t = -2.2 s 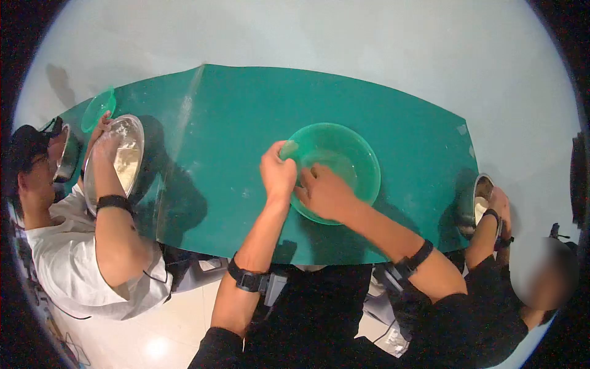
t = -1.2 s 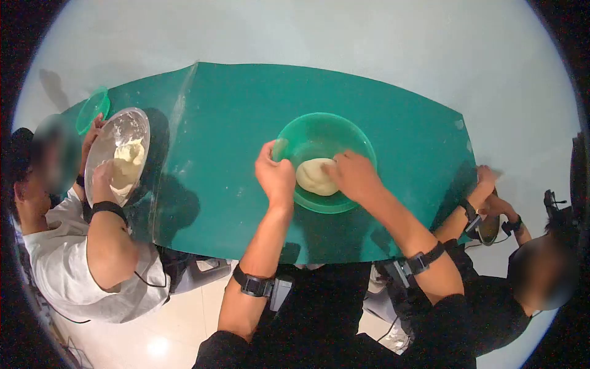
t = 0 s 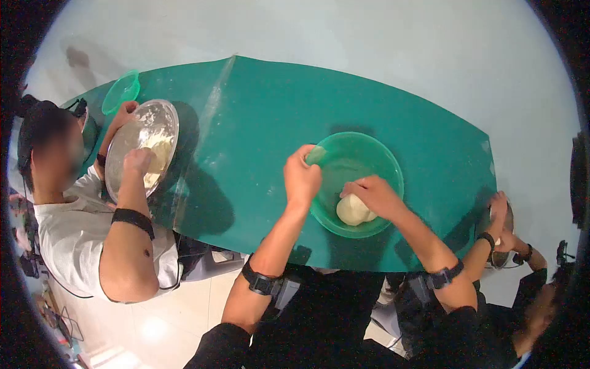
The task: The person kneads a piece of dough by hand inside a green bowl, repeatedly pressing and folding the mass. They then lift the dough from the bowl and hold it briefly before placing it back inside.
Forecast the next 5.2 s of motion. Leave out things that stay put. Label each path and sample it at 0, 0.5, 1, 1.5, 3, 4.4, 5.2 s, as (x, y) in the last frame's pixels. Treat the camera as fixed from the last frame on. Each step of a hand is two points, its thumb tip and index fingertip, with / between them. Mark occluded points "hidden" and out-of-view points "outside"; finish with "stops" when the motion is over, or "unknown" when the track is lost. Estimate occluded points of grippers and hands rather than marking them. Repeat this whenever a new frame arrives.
pale dough ball: (356, 207) (344, 201) (350, 209) (344, 201) (349, 192) (350, 202) (353, 198)
large green plastic bowl: (354, 184) (355, 186) (355, 185) (353, 185) (358, 185) (360, 197) (363, 192)
left hand: (311, 167)/(319, 151) (312, 168)/(320, 152) (308, 171)/(313, 155) (307, 169)/(313, 155) (315, 158)/(314, 155) (319, 175)/(316, 165) (324, 171)/(320, 162)
right hand: (344, 193)/(344, 189) (323, 191)/(333, 189) (322, 198)/(333, 183) (319, 192)/(322, 178) (342, 153)/(347, 146) (356, 177)/(356, 175) (349, 197)/(349, 192)

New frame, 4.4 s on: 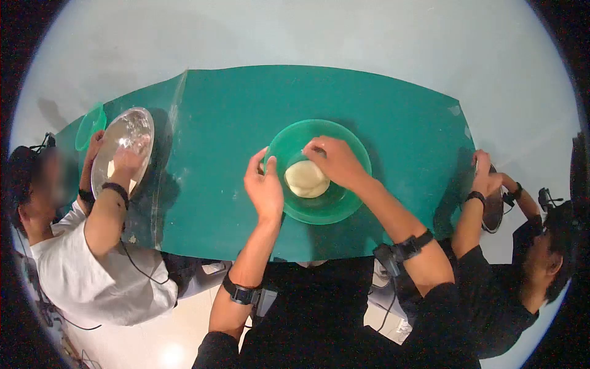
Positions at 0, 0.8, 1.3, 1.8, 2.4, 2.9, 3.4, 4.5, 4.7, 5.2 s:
pale dough ball: (307, 178) (309, 173) (311, 177) (311, 177) (313, 192) (304, 180) (302, 166) (311, 174) (316, 180) (324, 191)
large green plastic bowl: (317, 172) (320, 167) (318, 171) (320, 172) (325, 175) (322, 173) (317, 157) (321, 164) (327, 169) (329, 175)
left hand: (271, 159)/(268, 151) (276, 154)/(272, 148) (275, 159)/(270, 152) (275, 161)/(270, 154) (282, 164)/(282, 156) (283, 164)/(280, 148) (274, 157)/(272, 139) (282, 147)/(280, 141) (288, 154)/(286, 145) (288, 178)/(283, 163)
right hand: (308, 153)/(309, 152) (306, 174)/(305, 169) (319, 124)/(322, 129) (342, 106)/(344, 105) (295, 170)/(310, 177) (288, 167)/(289, 158) (283, 148)/(287, 143) (284, 158)/(290, 151) (290, 162)/(300, 159) (328, 164)/(335, 170)

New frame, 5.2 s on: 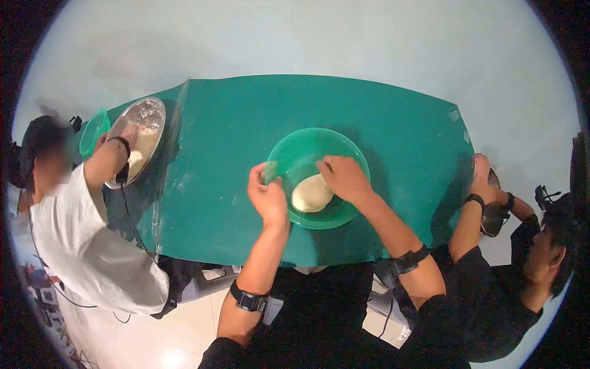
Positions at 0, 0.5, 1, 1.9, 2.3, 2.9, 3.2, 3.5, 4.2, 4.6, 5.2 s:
pale dough ball: (313, 194) (288, 192) (285, 174) (286, 189) (281, 166) (296, 187) (301, 173) (296, 175) (286, 181) (284, 186) (295, 195)
large green plastic bowl: (318, 178) (302, 172) (301, 170) (306, 173) (300, 161) (304, 167) (301, 167) (301, 164) (298, 170) (295, 170) (299, 167)
left hand: (278, 181)/(272, 166) (266, 170)/(261, 160) (261, 175)/(261, 159) (263, 170)/(263, 161) (259, 167)/(258, 156) (258, 167)/(257, 159) (256, 169)/(253, 163) (255, 166)/(251, 161) (254, 175)/(251, 169) (249, 169)/(246, 165) (251, 164)/(250, 159)
right hand: (318, 166)/(326, 173) (271, 177)/(277, 170) (285, 137)/(291, 130) (271, 175)/(274, 166) (277, 132)/(279, 126) (298, 194)/(297, 174) (304, 160)/(312, 160) (284, 152)/(291, 154) (280, 169)/(272, 159) (281, 170)/(280, 151) (277, 175)/(289, 179)

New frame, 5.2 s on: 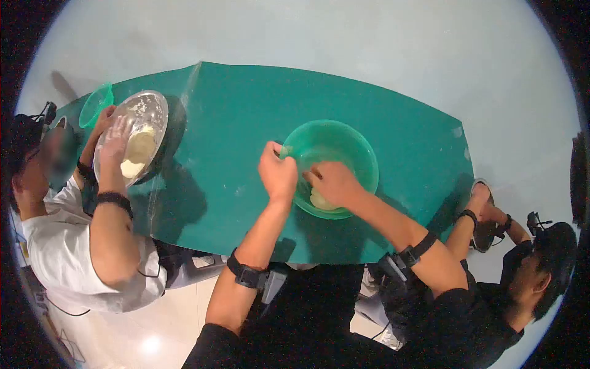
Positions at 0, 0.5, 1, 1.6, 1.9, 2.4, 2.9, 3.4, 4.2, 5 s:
pale dough ball: (325, 195) (319, 186) (326, 186) (313, 180) (312, 173) (315, 183) (319, 183) (316, 172) (322, 182) (326, 167)
large green plastic bowl: (330, 169) (330, 169) (328, 165) (325, 164) (324, 161) (324, 161) (322, 160) (322, 158) stops
left hand: (283, 159)/(282, 154) (290, 159)/(291, 143) (285, 159)/(283, 137) (281, 159)/(283, 138) stops
right hand: (306, 173)/(315, 179) (298, 163)/(302, 163) (308, 162)/(307, 165) (294, 171)/(298, 159) (300, 135)/(306, 132) (295, 169)/(303, 176) (301, 188)/(298, 163) (298, 150)/(303, 151) (300, 179)/(310, 165) (308, 135)/(316, 129)

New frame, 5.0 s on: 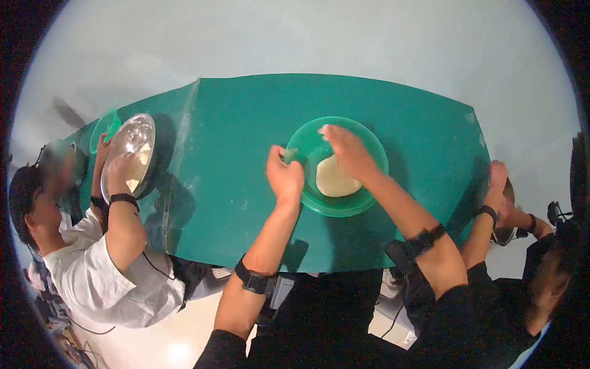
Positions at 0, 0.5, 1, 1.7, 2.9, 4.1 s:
pale dough ball: (337, 176) (335, 194) (324, 204) (320, 197) (309, 186) (326, 198)
large green plastic bowl: (336, 166) (333, 188) (324, 201) (324, 193) (324, 175) (326, 175)
left hand: (290, 164)/(288, 155) (293, 192)/(283, 185) (285, 183)/(289, 169) (281, 178)/(286, 168) (282, 164)/(286, 153) (275, 166)/(278, 154)
right hand: (315, 145)/(323, 137) (328, 187)/(336, 173) (312, 178)/(310, 182) (304, 185)/(315, 180) (288, 179)/(296, 172) (316, 202)/(313, 185)

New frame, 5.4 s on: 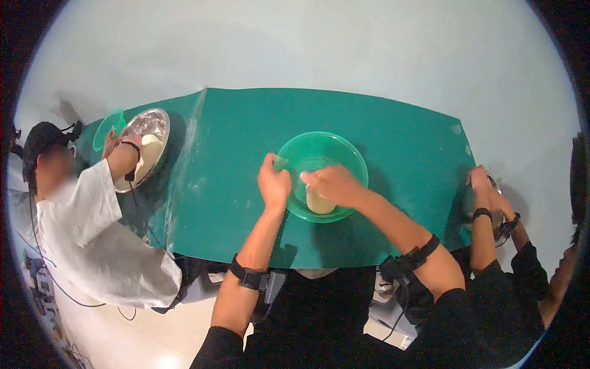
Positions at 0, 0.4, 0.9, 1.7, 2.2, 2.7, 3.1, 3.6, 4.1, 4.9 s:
pale dough ball: (321, 196) (318, 196) (314, 185) (307, 198) (308, 187) (329, 191) (321, 194) (317, 179) (315, 192) (315, 181)
left hand: (280, 172)/(280, 160) (278, 167)/(278, 158) (280, 165)/(279, 157) (280, 165)/(280, 160) (282, 167)/(281, 156) (284, 161)/(287, 150) (282, 159)/(286, 147) (277, 158)/(281, 150) stops
right hand: (305, 188)/(312, 181) (299, 193)/(314, 185) (292, 165)/(299, 168) (289, 190)/(296, 186) (293, 160)/(303, 165) (317, 171)/(330, 180) (303, 191)/(315, 188) (300, 154)/(317, 157) (303, 188)/(312, 179) (295, 176)/(304, 167)

